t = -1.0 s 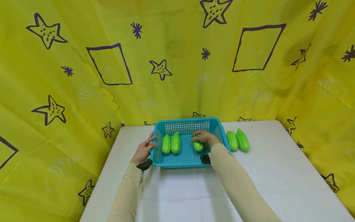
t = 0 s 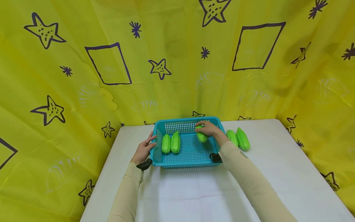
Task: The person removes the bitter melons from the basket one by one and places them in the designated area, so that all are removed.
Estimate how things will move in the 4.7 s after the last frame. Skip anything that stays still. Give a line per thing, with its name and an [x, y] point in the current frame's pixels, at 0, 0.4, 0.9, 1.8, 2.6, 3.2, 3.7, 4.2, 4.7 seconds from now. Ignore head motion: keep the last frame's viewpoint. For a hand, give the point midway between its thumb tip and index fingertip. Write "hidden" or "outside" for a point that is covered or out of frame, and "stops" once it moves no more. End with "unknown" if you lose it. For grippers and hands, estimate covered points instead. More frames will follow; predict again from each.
green bitter melon: [201, 134] [205, 131] [208, 128] [240, 128] [256, 136] [255, 141] stops
right hand: [198, 128] [203, 125] [207, 121] [241, 121] [255, 129] [254, 134] stops

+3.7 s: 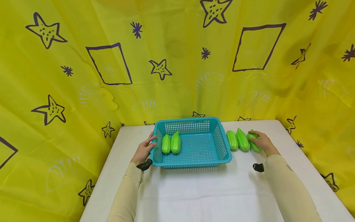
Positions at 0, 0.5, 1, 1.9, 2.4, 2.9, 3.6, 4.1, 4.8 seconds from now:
right hand: [252, 135] [251, 134] [252, 133] [245, 118] [232, 118] [226, 116] [207, 117] [196, 120] [186, 127]

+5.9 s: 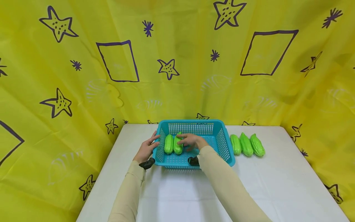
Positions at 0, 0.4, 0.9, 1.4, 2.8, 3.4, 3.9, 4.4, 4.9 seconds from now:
green bitter melon: [178, 144] [180, 143] [188, 143] [189, 144] [193, 141] [195, 132] [204, 130] [212, 131] [221, 138]
right hand: [179, 140] [180, 141] [188, 141] [188, 141] [191, 138] [194, 128] [203, 126] [211, 127] [222, 132]

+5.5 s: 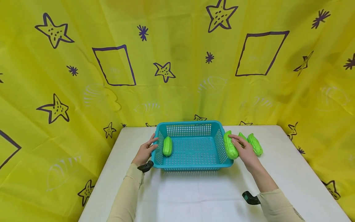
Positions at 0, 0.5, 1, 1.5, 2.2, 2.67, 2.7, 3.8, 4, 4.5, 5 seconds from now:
green bitter melon: [230, 146] [241, 147] [245, 160] [242, 170] [240, 168] stops
right hand: [234, 138] [246, 141] [245, 154] [241, 164] [239, 162] [240, 162] [240, 162] [241, 162] [242, 162] [244, 159] [244, 147]

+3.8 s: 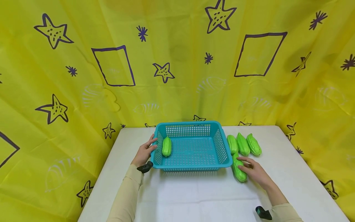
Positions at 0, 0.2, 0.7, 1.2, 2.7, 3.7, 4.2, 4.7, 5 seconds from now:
right hand: [241, 163] [241, 163] [243, 160] [243, 147] [221, 120] [182, 128] [173, 133] stops

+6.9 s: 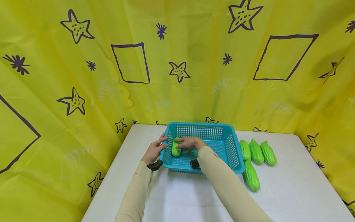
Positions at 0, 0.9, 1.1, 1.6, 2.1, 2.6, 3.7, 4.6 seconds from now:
green bitter melon: [176, 147] [188, 147] [189, 148] [193, 148] [196, 147] [197, 140] [218, 141] [255, 161]
right hand: [177, 145] [186, 146] [187, 146] [190, 146] [193, 144] [193, 137] [216, 137] [255, 156]

